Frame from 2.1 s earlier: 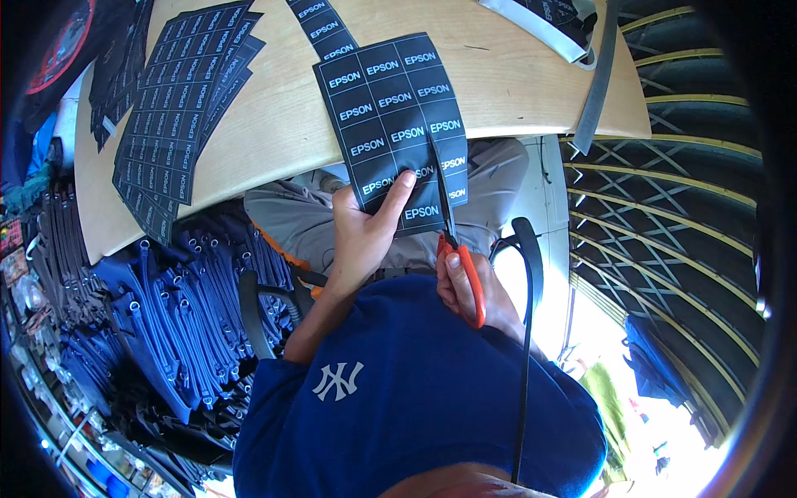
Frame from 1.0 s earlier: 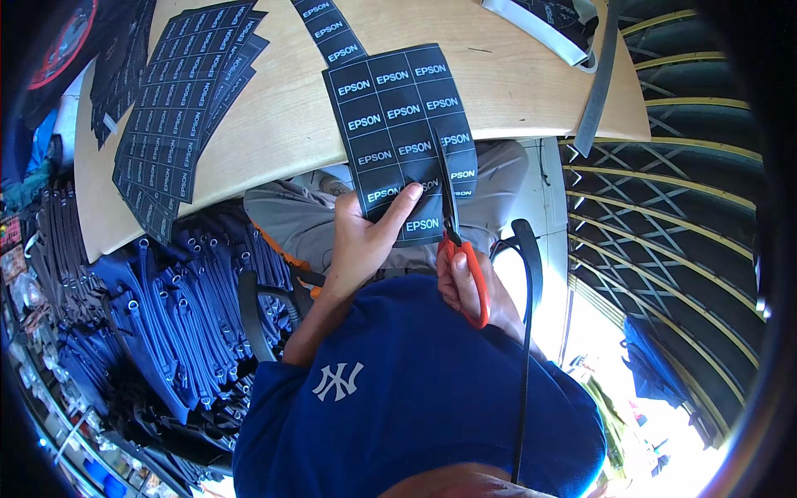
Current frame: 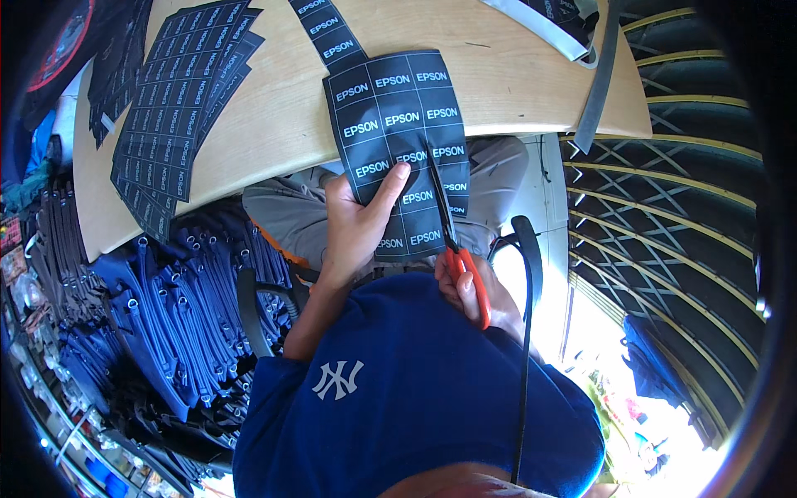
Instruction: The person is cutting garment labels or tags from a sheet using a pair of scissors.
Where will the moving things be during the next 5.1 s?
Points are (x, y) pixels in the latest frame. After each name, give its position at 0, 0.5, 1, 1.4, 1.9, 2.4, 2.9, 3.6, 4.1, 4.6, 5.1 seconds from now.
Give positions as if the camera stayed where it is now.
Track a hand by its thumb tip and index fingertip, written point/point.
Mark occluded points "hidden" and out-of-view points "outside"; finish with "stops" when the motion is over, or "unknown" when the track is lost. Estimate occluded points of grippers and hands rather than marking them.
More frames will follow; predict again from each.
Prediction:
black EPSON label sheet: (398, 152) (403, 158) (401, 158) (398, 157) (395, 158) (397, 161) (397, 163) (402, 181) (399, 180) (397, 181) (392, 183)
right hand: (455, 274)/(443, 281) (463, 273)/(439, 277) (453, 255)/(442, 283) (449, 255)/(448, 286) (454, 270)/(441, 279) (455, 272)/(439, 278) (457, 271)/(442, 278) (460, 280)/(446, 277) (455, 279)/(444, 274) (448, 260)/(455, 283) (449, 274)/(447, 278)

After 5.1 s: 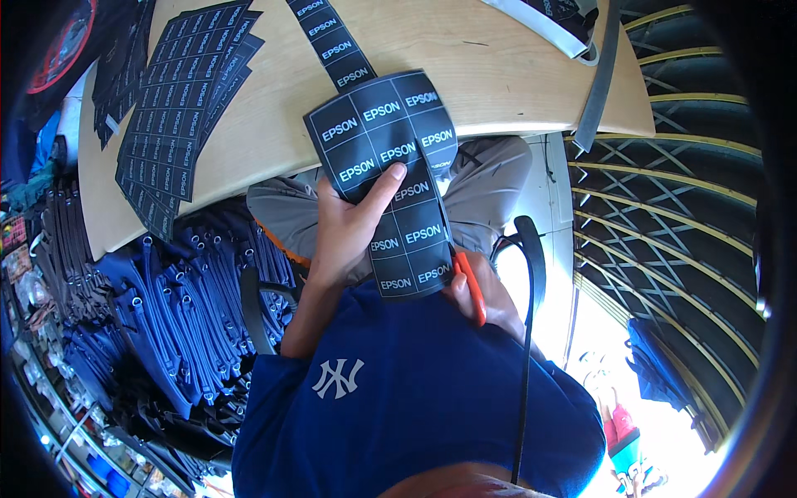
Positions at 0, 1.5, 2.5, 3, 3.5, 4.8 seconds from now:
orange-handled scissors: (455, 251) (452, 250) (454, 249) (450, 252) (451, 241) (440, 182)
black EPSON label sheet: (391, 182) (395, 181) (403, 200) (399, 194) (399, 214) (378, 164)
left hand: (400, 168)/(397, 158) (398, 162)/(396, 153) (411, 177)/(410, 168) (405, 153)/(398, 140) (407, 167)/(399, 151) (401, 98)/(400, 90)
right hand: (449, 273)/(447, 277) (448, 279)/(448, 283) (446, 264)/(445, 274) (444, 280)/(447, 275) (468, 295)/(443, 273) (453, 229)/(433, 230)

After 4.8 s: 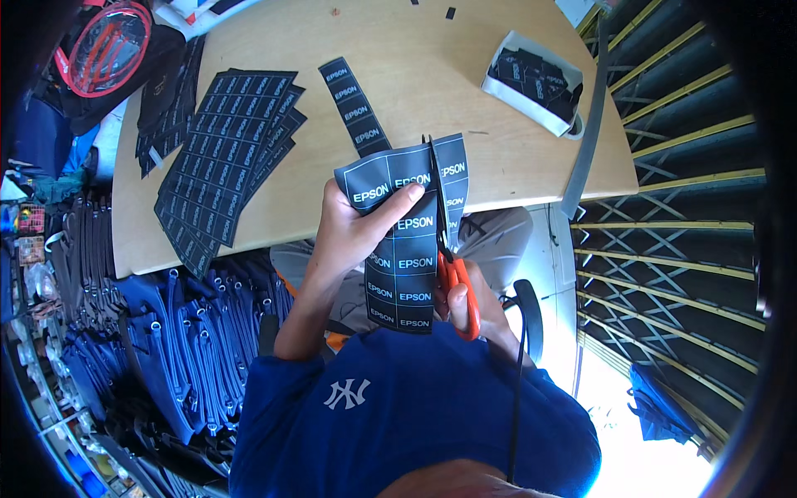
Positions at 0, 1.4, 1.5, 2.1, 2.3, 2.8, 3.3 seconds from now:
orange-handled scissors: (445, 251) (423, 137) (410, 164) (393, 183) (382, 169) (355, 218) (383, 214)
black EPSON label sheet: (397, 237) (318, 160) (324, 170) (329, 205) (314, 211) (319, 247) (342, 245)
black EPSON label strip: (453, 193) (404, 123) stops
left hand: (416, 186)/(416, 178) (325, 107)/(321, 99) (331, 112)/(329, 104) (340, 134)/(337, 123) (319, 144)/(318, 132) (313, 197)/(307, 180) (342, 197)/(340, 185)
right hand: (452, 288)/(438, 291) (430, 150)/(395, 171) (409, 190)/(391, 196) (381, 199)/(389, 221) (371, 188)/(381, 226) (357, 268)/(361, 259) (358, 248)/(356, 227)

